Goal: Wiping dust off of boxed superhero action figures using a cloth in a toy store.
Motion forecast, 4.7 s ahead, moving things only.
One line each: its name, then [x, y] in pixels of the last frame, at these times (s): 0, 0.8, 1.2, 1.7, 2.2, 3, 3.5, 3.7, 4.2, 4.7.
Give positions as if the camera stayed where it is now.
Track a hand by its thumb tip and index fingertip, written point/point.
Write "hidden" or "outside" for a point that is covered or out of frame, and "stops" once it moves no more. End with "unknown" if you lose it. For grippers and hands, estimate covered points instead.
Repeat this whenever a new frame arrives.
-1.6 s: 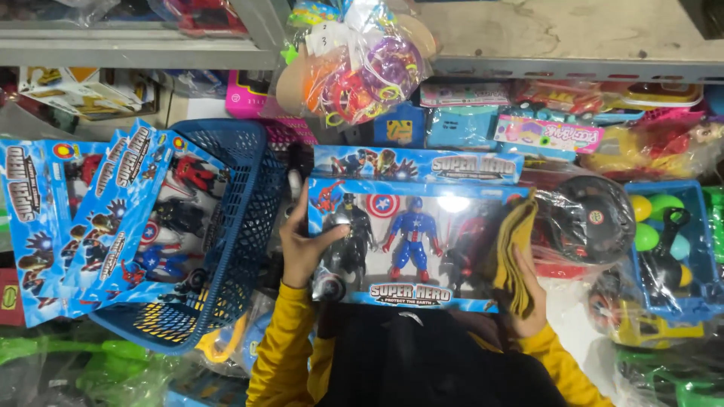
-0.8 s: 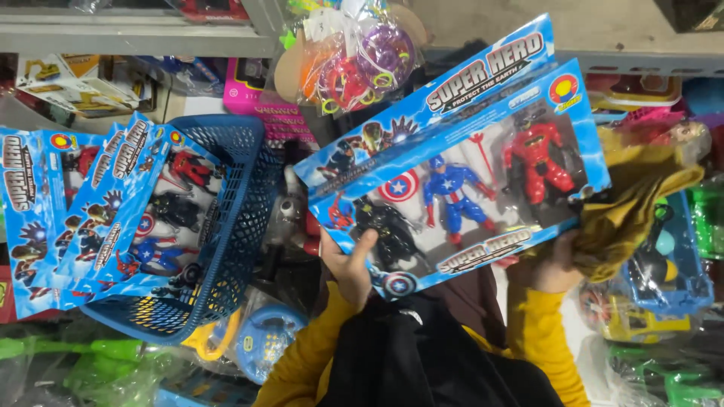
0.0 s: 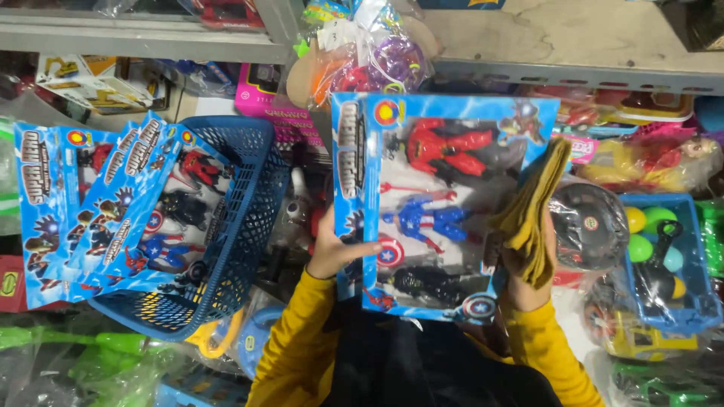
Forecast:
blue superhero action figure box: [436, 206] [420, 199] [414, 201] [429, 216] [436, 217] [429, 204] [449, 218] [405, 188] [433, 199] [456, 219]
folded yellow cloth: [532, 213] [505, 235] [500, 242] [516, 216] [529, 201] [521, 238] [558, 208] [491, 247] [517, 236] [590, 192]
left hand: [382, 246]/[368, 195] [368, 250]/[319, 168] [366, 247]/[315, 174] [375, 257]/[335, 182] [375, 260]/[332, 189] [376, 249]/[347, 187] [386, 257]/[356, 186] [357, 235]/[310, 172] [373, 243]/[335, 176] [383, 258]/[358, 185]
right hand: [511, 225]/[541, 193] [486, 254]/[534, 212] [487, 251]/[526, 211] [493, 240]/[542, 186] [484, 251]/[535, 199] [506, 244]/[510, 217] [514, 234]/[572, 186] [496, 251]/[538, 205] [528, 224]/[552, 192] [497, 243]/[526, 212]

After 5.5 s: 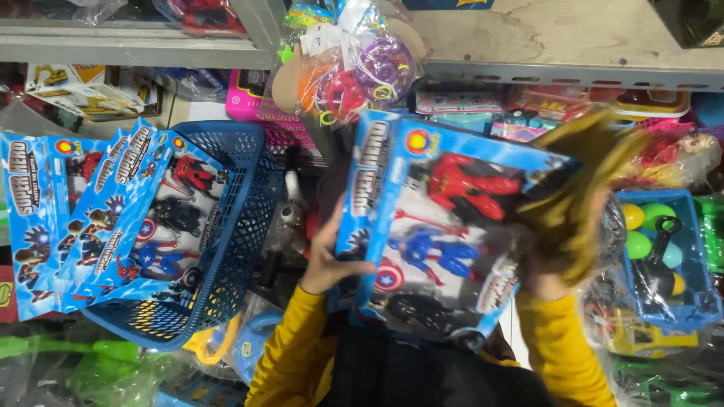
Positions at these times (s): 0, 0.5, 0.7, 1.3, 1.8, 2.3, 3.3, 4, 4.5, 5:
blue superhero action figure box: [445, 230] [451, 229] [409, 192] [448, 226] [439, 220] [408, 212] [377, 185] [436, 222] [426, 212] [362, 170]
folded yellow cloth: [579, 190] [597, 174] [493, 239] [579, 173] [547, 203] [498, 222] [475, 247] [562, 158] [556, 150] [474, 232]
left hand: [376, 268]/[350, 190] [383, 271]/[356, 194] [353, 239]/[309, 169] [375, 267]/[351, 195] [377, 263]/[361, 212] [359, 256]/[338, 208] [333, 240]/[296, 185] [374, 262]/[344, 192] [368, 255]/[333, 184] [326, 239]/[280, 186]
right hand: [519, 231]/[535, 208] [558, 230]/[605, 199] [497, 260]/[497, 233] [524, 239]/[555, 198] [542, 213]/[540, 181] [496, 245]/[501, 209] [488, 261]/[488, 214] [518, 225]/[555, 175] [520, 206]/[564, 159] [474, 264]/[489, 217]

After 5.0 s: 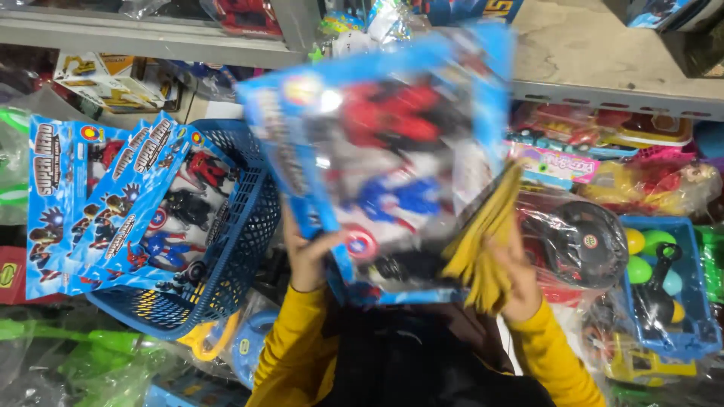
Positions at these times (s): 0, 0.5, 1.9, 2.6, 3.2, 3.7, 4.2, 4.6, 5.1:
blue superhero action figure box: [382, 170] [420, 209] [424, 260] [417, 248] [407, 227] [410, 234] [424, 259] [420, 250] [414, 245]
folded yellow cloth: [486, 240] [582, 179] [556, 192] [538, 201] [519, 223] [520, 220] [567, 188] [569, 194] [554, 197]
left hand: [342, 234]/[301, 179] [229, 226]/[282, 185] [326, 252]/[314, 206] [313, 238]/[303, 197] [311, 232]/[297, 187] [310, 233]/[299, 188] [321, 248]/[315, 200] [321, 243]/[313, 192] [318, 244]/[308, 196]
right hand: [484, 271]/[503, 225] [557, 225]/[595, 185] [534, 257]/[559, 195] [529, 264]/[552, 197] [519, 280]/[539, 219] [521, 274]/[541, 211] [538, 252]/[579, 195] [532, 256]/[573, 199] [532, 256]/[569, 206]

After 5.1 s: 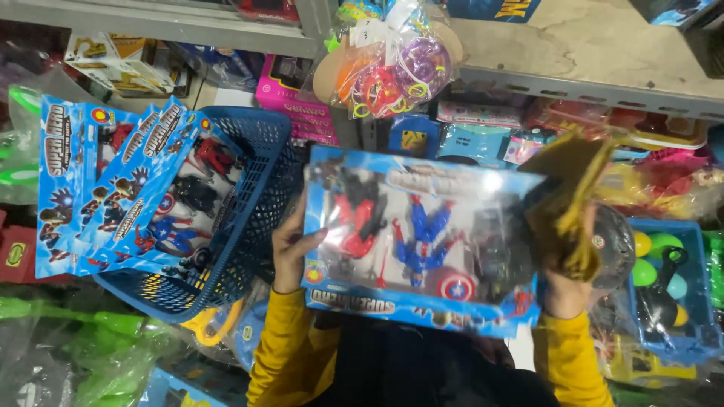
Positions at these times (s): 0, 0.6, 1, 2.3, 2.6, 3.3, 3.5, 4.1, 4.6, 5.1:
blue superhero action figure box: [423, 243] [420, 243] [412, 230] [445, 201] [479, 206] [485, 208] [495, 217] [477, 208] [461, 206] [441, 203]
folded yellow cloth: [568, 198] [544, 207] [530, 211] [580, 177] [587, 134] [568, 220] [615, 199] [545, 253] [562, 196] [546, 176]
left hand: [327, 239]/[318, 190] [314, 239]/[297, 192] [311, 234]/[292, 187] [326, 244]/[323, 196] [380, 248]/[388, 190] [396, 263]/[390, 215] [403, 278]/[401, 226] [393, 279]/[388, 216] [394, 272]/[384, 205] [369, 263]/[369, 204]
right hand: [543, 258]/[583, 208] [526, 269]/[555, 204] [523, 268]/[548, 206] [568, 222]/[590, 175] [614, 158]/[616, 110] [568, 244]/[606, 216] [594, 234]/[639, 199] [568, 225]/[602, 189] [534, 226]/[567, 190] [535, 194]/[563, 153]

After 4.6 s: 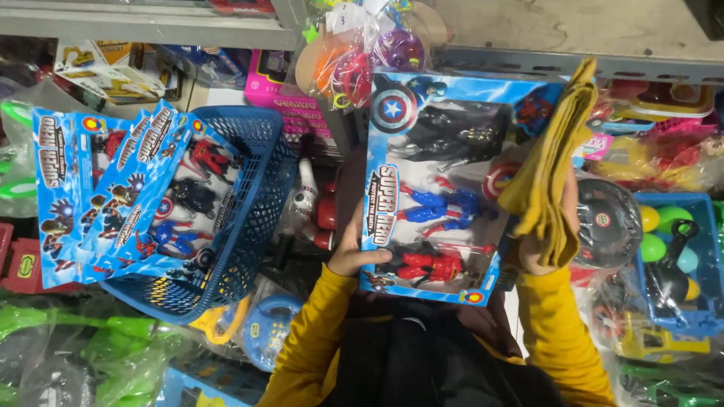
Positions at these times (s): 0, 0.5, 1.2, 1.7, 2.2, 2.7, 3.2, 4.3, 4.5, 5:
blue superhero action figure box: [452, 189] [433, 187] [434, 186] [442, 191] [438, 201] [441, 194] [413, 165] [424, 172] [422, 169] [422, 161]
folded yellow cloth: [552, 170] [532, 149] [491, 220] [490, 218] [529, 177] [512, 200] [477, 231] [482, 265] [485, 282] [485, 279]
left hand: [389, 260]/[377, 193] [365, 252]/[362, 193] [360, 242]/[358, 193] [364, 248]/[365, 198] [364, 252]/[371, 202] [364, 250]/[366, 199] [354, 237]/[351, 196] stops
right hand: [525, 202]/[557, 163] [521, 169]/[548, 124] [506, 233]/[515, 198] [493, 229]/[514, 191] [520, 202]/[564, 147] [512, 216]/[536, 172] [476, 249]/[494, 204] [472, 293]/[496, 248] [483, 300]/[487, 260] [477, 297]/[491, 258]

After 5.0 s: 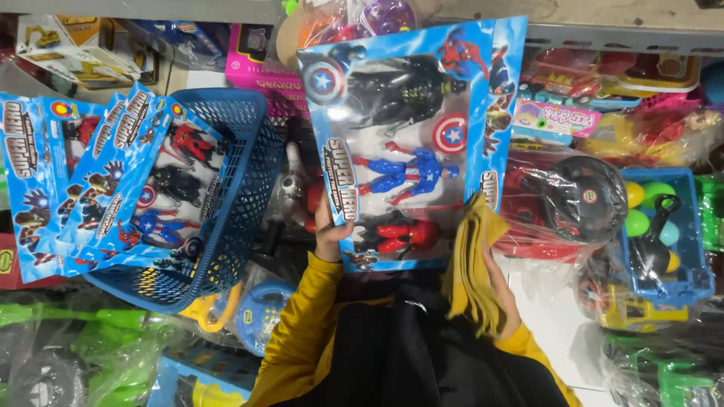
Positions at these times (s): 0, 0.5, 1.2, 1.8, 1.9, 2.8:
blue superhero action figure box: [412, 147] [421, 160] [433, 173] [440, 159] [434, 145] [439, 196]
folded yellow cloth: [475, 266] [471, 260] [498, 188] [480, 286] [485, 268] [542, 157]
left hand: [347, 225]/[340, 178] [351, 229]/[343, 175] [358, 234]/[351, 176] [361, 230]/[352, 173] [360, 223]/[351, 168] [355, 255]/[354, 194]
right hand: [467, 284]/[481, 245] [485, 240]/[487, 217] [521, 181]/[510, 159] [519, 176]/[531, 144] [514, 198]/[522, 168] [524, 198]/[559, 152]

